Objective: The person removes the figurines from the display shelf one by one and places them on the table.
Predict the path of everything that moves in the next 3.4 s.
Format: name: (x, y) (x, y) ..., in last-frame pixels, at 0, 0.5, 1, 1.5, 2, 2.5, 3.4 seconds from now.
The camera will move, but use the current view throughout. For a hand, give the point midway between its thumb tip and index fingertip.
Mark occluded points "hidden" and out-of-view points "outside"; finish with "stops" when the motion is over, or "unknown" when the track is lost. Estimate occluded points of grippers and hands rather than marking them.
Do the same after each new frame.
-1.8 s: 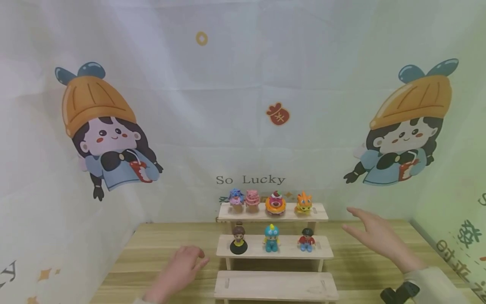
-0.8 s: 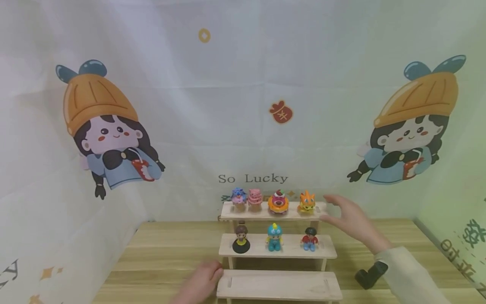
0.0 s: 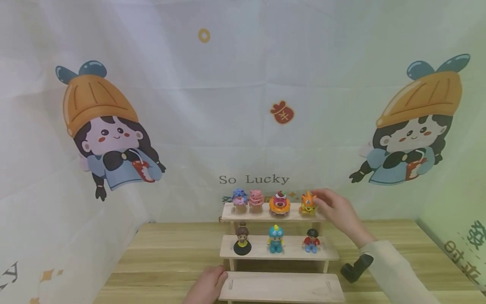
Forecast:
orange spiky-haired figurine: (308, 203) (307, 203) (308, 204) (308, 203) (310, 204) (317, 205) (326, 238)
right hand: (302, 192) (302, 192) (301, 193) (302, 192) (305, 192) (311, 192) (318, 222)

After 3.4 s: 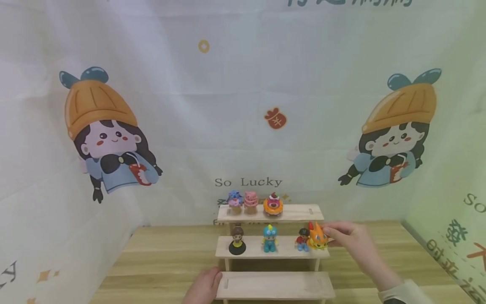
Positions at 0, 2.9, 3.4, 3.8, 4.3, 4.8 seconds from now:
orange spiky-haired figurine: (317, 237) outside stops

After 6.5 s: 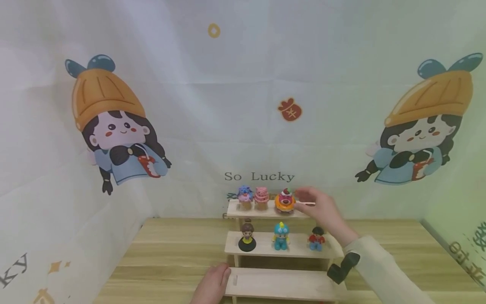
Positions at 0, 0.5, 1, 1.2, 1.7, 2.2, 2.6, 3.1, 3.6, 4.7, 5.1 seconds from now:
pink bear figurine in orange ring: (285, 202) (285, 201) (285, 202) (285, 202) (286, 200) (292, 201) (296, 206) (298, 222) (302, 247) outside outside
right hand: (285, 194) (278, 185) (277, 186) (277, 186) (278, 186) (285, 185) (287, 190) (289, 205) (291, 226) (292, 290) (291, 298)

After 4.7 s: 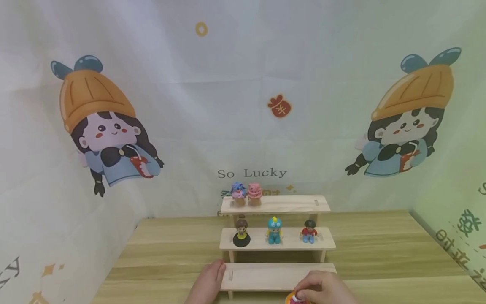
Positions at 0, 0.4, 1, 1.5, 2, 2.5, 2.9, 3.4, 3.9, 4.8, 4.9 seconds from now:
right hand: (286, 282) (286, 291) (285, 291) (285, 290) (285, 292) (285, 290) (286, 290) (288, 290) (285, 282) (279, 235) (278, 230)

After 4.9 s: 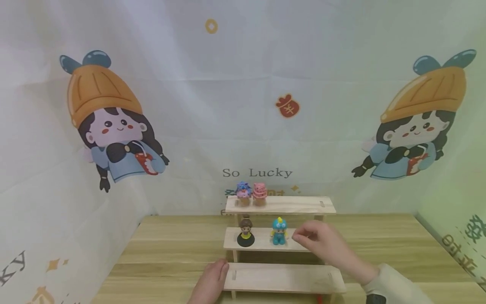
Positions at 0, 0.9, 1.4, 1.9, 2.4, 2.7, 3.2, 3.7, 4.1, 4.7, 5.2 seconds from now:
pink ice cream cone figurine: (260, 193) (260, 193) (260, 193) (260, 195) (260, 194) (260, 194) (261, 195) (261, 194) (264, 199) (269, 225) (269, 258)
right hand: (283, 231) (269, 196) (258, 183) (253, 182) (253, 182) (253, 183) (254, 182) (254, 182) (257, 187) (262, 210) (262, 241)

